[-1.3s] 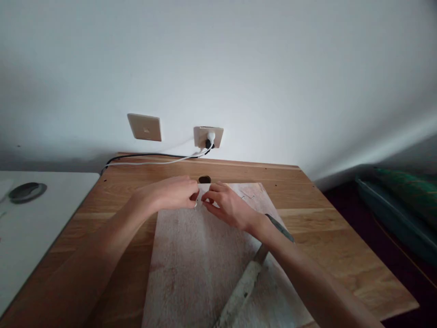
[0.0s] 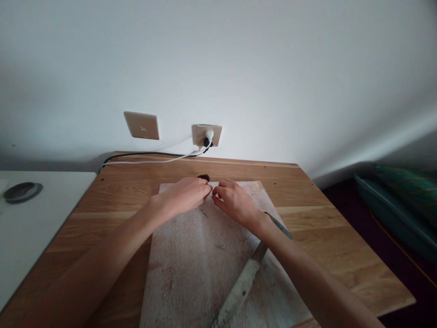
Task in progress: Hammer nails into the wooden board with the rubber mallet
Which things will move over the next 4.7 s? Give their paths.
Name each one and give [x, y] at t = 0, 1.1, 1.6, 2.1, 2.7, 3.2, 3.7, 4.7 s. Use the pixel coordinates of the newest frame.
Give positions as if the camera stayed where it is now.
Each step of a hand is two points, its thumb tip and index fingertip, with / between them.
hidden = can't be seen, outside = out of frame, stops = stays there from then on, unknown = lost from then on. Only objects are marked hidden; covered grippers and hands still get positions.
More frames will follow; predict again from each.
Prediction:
metal nail: hidden [212, 239] [203, 238] stops
metal nail: hidden hidden hidden hidden [222, 194] [211, 223] [210, 228] [210, 228]
left hand: [202, 194]/[202, 199] [208, 239]/[203, 240] [201, 202]/[193, 210] [198, 195]/[196, 202] [202, 197]/[202, 202] stops
right hand: [215, 195]/[214, 200] [213, 197]/[211, 198] [216, 203]/[212, 204] [232, 190]/[228, 194] [225, 193]/[223, 199] [219, 232]/[214, 229] [232, 195]/[235, 201] [242, 194]/[241, 197]

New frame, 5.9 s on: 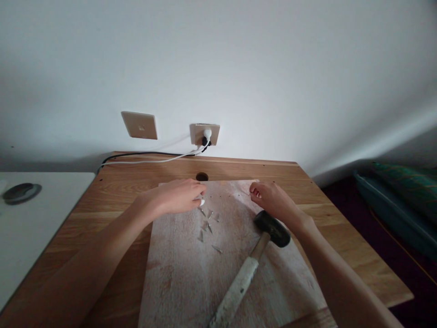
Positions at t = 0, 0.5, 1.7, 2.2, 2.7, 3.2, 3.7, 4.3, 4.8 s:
pale wooden board: [217, 254] [217, 254] [223, 249] [172, 256] [129, 254] [131, 254] [155, 252] [231, 253] [228, 251]
left hand: [199, 200]/[199, 203] [196, 198]/[197, 199] [153, 247]/[155, 235] [89, 247]/[92, 241] [23, 249]/[25, 250] [18, 257]/[23, 247] [61, 255]/[64, 236] [161, 259]/[168, 246] [216, 230]/[224, 228]
right hand: [254, 193]/[251, 196] [256, 202]/[251, 199] [308, 281]/[300, 263] [270, 290]/[258, 268] [221, 299]/[212, 276] [220, 289]/[211, 269] [241, 280]/[234, 263] [313, 273]/[307, 264] [277, 290]/[262, 263]

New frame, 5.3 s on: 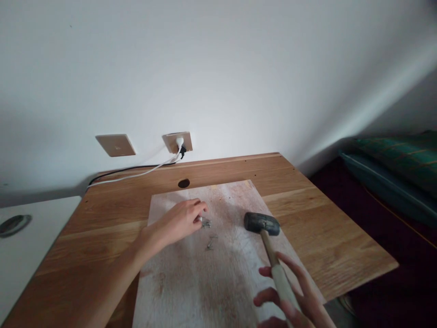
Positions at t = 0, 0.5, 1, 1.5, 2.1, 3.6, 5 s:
rubber mallet: [196, 262] [272, 243] [263, 226] [270, 218] [272, 213] [271, 212] [267, 221]
metal nail: [203, 220] [204, 212] [226, 197] [235, 190] [240, 193] stops
left hand: [196, 218]/[204, 219] [199, 211]/[202, 215] [221, 198]/[225, 199] [231, 192]/[236, 193] [237, 194]/[242, 195] [236, 194]/[241, 197] [238, 195]/[246, 183]

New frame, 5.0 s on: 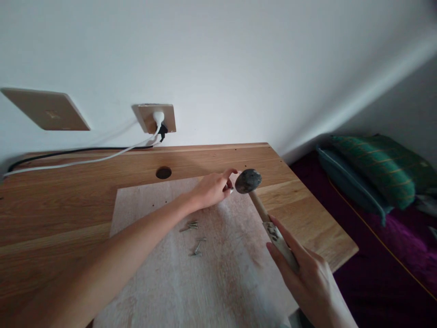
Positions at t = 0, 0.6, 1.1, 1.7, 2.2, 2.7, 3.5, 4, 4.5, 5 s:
metal nail: hidden hidden hidden hidden hidden hidden hidden hidden [200, 221] [210, 205]
left hand: [228, 189]/[238, 175] [228, 190]/[237, 176] [228, 189]/[238, 177] [228, 192]/[238, 179] [229, 189]/[238, 178] [233, 198]/[239, 172] [233, 198]/[239, 175] [205, 203]/[209, 203] [190, 223]/[195, 228] [206, 203]/[215, 208]
right hand: [273, 243]/[270, 218] [275, 244]/[274, 218] [273, 243]/[271, 218] [275, 244]/[274, 216] [275, 244]/[273, 218] [274, 242]/[269, 215] [273, 242]/[268, 216] [277, 244]/[274, 221] [274, 244]/[273, 221] [279, 249]/[264, 238]

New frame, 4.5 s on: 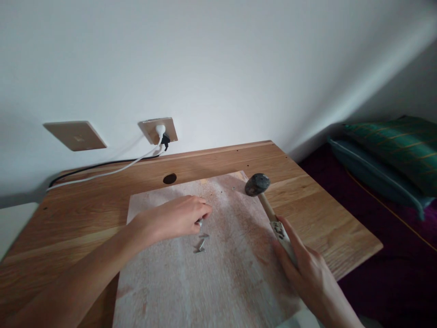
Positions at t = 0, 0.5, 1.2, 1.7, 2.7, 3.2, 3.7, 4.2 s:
rubber mallet: [274, 223] [275, 223] [275, 224] [269, 220] [257, 222] [267, 232] [267, 242] [267, 241]
metal nail: [201, 220] [210, 204] [222, 189] stops
metal nail: hidden hidden hidden hidden hidden hidden [199, 215] [206, 194]
left hand: [194, 222]/[198, 226] [207, 203]/[216, 206] [218, 191]/[223, 191] [217, 192]/[226, 181] [217, 192]/[226, 176] [217, 193]/[226, 177] [194, 223]/[197, 217] [201, 198]/[205, 200]
right hand: [278, 240]/[277, 218] [285, 246]/[270, 236] [279, 243]/[268, 234] [268, 233]/[266, 215] [258, 238]/[256, 212] [267, 248]/[264, 223] [268, 256]/[265, 230] [268, 256]/[264, 230]

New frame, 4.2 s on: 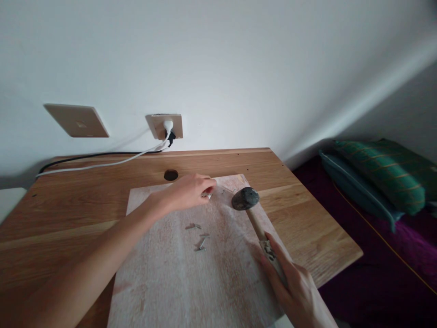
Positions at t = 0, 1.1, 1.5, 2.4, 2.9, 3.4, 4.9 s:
rubber mallet: [264, 243] [254, 230] [246, 226] [247, 229] [254, 238] [260, 247] [250, 236]
metal nail: hidden hidden hidden hidden hidden [205, 226] [202, 194]
left hand: [204, 197]/[208, 199] [208, 195]/[217, 187] [208, 196]/[218, 183] [207, 197]/[217, 185] [204, 199]/[210, 192] [199, 227]/[200, 227] [199, 196]/[205, 189]
right hand: [265, 257]/[262, 233] [255, 243]/[252, 218] [248, 240]/[244, 215] [247, 243]/[243, 216] [254, 252]/[251, 225] [262, 264]/[258, 236] [252, 249]/[249, 223]

